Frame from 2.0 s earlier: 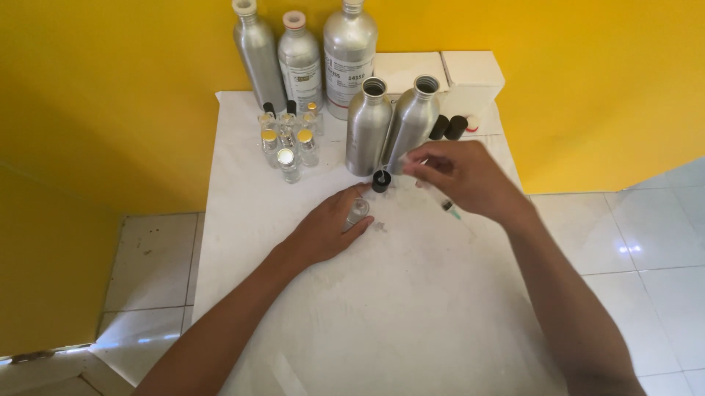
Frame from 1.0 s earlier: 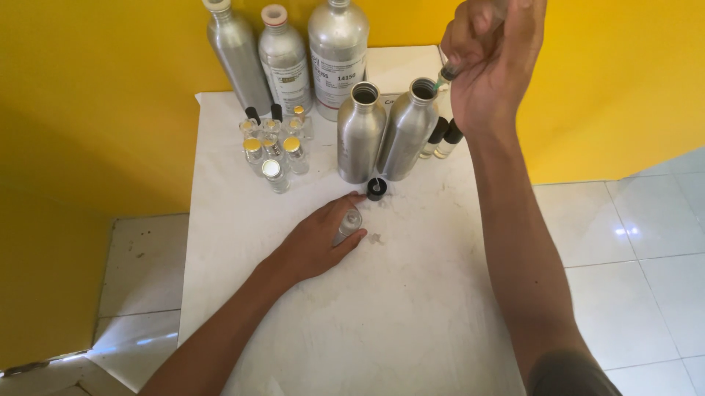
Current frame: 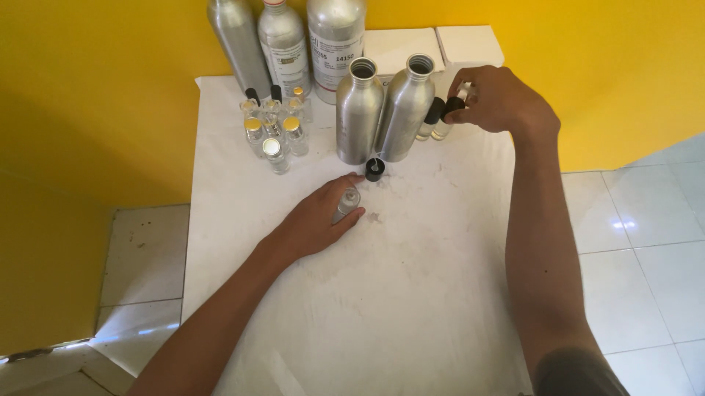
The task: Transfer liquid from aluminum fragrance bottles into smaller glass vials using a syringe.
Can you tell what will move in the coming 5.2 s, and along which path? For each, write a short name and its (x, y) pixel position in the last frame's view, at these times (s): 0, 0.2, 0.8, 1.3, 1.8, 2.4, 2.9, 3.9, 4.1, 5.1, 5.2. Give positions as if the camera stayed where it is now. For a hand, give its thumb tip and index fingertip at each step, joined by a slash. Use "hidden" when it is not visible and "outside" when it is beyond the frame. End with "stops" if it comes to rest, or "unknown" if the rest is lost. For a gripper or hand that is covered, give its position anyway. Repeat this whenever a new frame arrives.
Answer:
clear plastic syringe with green needle hub: (465, 92) (464, 92) (465, 92) (482, 59) (477, 97) (475, 93) outside (449, 10) (445, 8) (453, 20) (453, 20)
right hand: (451, 124)/(457, 100) (450, 123)/(455, 100) (452, 124)/(457, 100) (493, 61)/(473, 65) (458, 114)/(471, 98) (449, 116)/(470, 89) outside outside outside outside outside

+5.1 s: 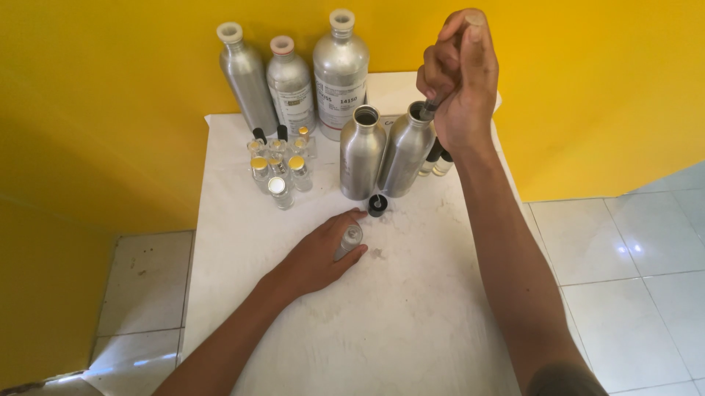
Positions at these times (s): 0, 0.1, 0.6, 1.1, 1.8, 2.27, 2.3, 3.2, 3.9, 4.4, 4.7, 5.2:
clear plastic syringe with green needle hub: (447, 70) (447, 71) (447, 69) (449, 68) (453, 60) (455, 58) (457, 58) (476, 85) (410, 167) (419, 169) stops
small open clear glass vial: (348, 241) (349, 240) (348, 240) (349, 239) (384, 229) (386, 229) (386, 229) (374, 231) (372, 232) (379, 230) stops
left hand: (361, 250)/(362, 217) (362, 250)/(363, 216) (361, 249)/(363, 216) (361, 247)/(362, 218) (402, 237)/(404, 236) (402, 239)/(405, 238) (402, 239)/(405, 238) (374, 218)/(386, 237) (373, 223)/(389, 214) (368, 202)/(403, 223) (376, 214)/(396, 222) (381, 219)/(396, 224)
right hand: (480, 33)/(447, 40) (479, 35)/(447, 42) (482, 33)/(448, 40) (482, 30)/(451, 36) (491, 29)/(450, 17) (491, 26)/(457, 18) (495, 24)/(461, 17) (489, 67)/(496, 32) (467, 126)/(416, 181) (457, 124)/(434, 175) (455, 122)/(438, 172) (444, 123)/(432, 170)

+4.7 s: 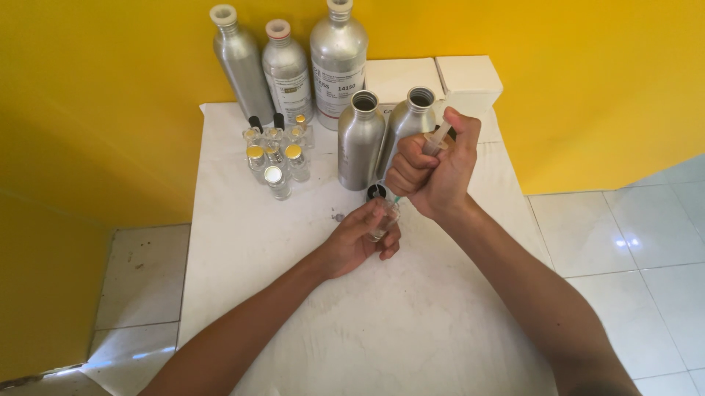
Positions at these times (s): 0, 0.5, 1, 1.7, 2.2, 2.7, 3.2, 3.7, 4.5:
clear plastic syringe with green needle hub: (424, 156) (420, 156) (417, 161) (407, 166) (408, 163) (397, 167) (408, 168) (414, 165) (416, 161)
left hand: (377, 205)/(397, 213) (382, 210)/(397, 215) (362, 196)/(390, 228) (361, 201)/(396, 233) (362, 202)/(396, 235) (358, 200)/(388, 230) (366, 205)/(395, 237) (367, 204)/(393, 234) (366, 199)/(384, 230)
right hand: (457, 109)/(441, 161) (446, 111)/(434, 159) (458, 114)/(424, 160) (425, 129)/(414, 139) (429, 122)/(414, 134) (418, 124)/(390, 129) (429, 126)/(401, 134) (440, 116)/(410, 119) (467, 115)/(426, 174)

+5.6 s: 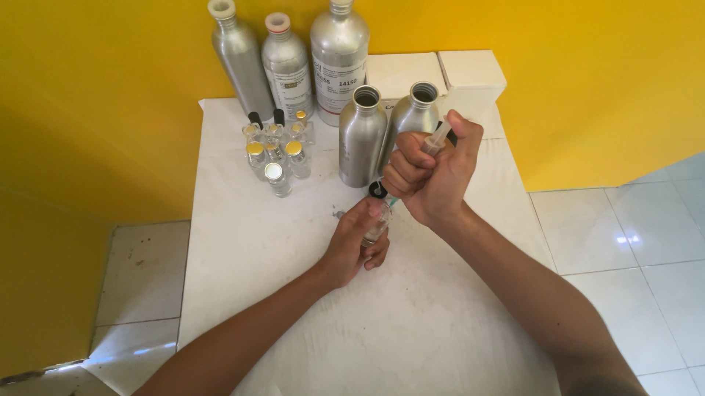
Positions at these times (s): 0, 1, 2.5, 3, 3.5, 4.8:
clear plastic syringe with green needle hub: (422, 158) (387, 154) (522, 24) (454, 51) (444, 62) (438, 65)
left hand: (375, 204)/(385, 219) (359, 194)/(387, 222) (362, 196)/(383, 224) (368, 197)/(387, 224) stops
right hand: (463, 113)/(437, 162) (395, 131)/(370, 131) (518, 13)/(497, 0) (479, 17)/(460, 25) (468, 26)/(446, 35) (459, 32)/(430, 42)

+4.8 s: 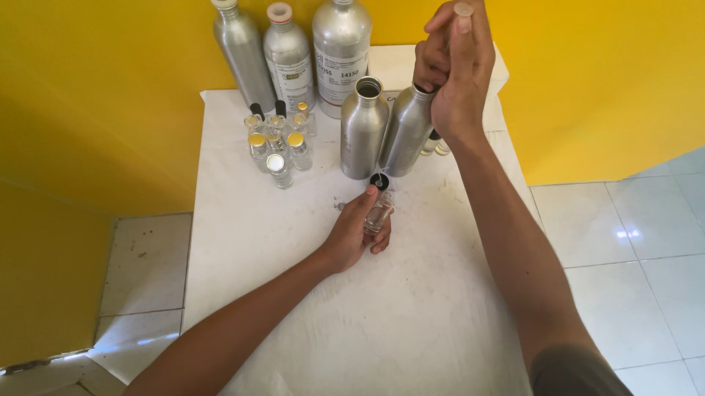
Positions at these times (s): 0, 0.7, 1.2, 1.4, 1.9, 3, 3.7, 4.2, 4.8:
clear plastic syringe with green needle hub: (443, 55) (468, 32) (473, 37) (485, 36) (521, 43) (413, 160) (419, 157) (429, 155) (429, 157)
right hand: (464, 20)/(435, 31) outside (518, 5)/outside (515, 31)/(495, 8) (552, 5)/outside (465, 123)/(416, 171) (467, 107)/(436, 162) (473, 105)/(449, 155) (464, 117)/(445, 158)

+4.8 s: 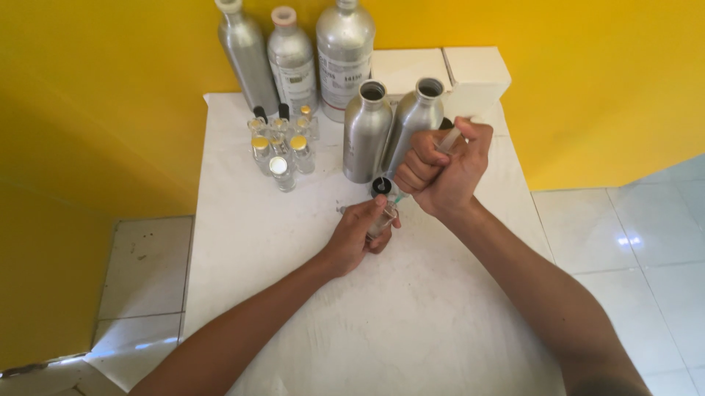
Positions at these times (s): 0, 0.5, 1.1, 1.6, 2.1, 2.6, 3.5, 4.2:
clear plastic syringe with green needle hub: (433, 160) (408, 158) (480, 80) (515, 16) (458, 45) stops
left hand: (379, 194)/(398, 221) (396, 214)/(391, 217) (383, 207)/(398, 217) (389, 207)/(400, 223) stops
right hand: (468, 120)/(449, 160) (431, 131)/(403, 148) (534, 45)/(506, 70) outside (488, 7)/(467, 22) (481, 17)/(457, 19) (495, 9)/(464, 19) (485, 13)/(455, 19)

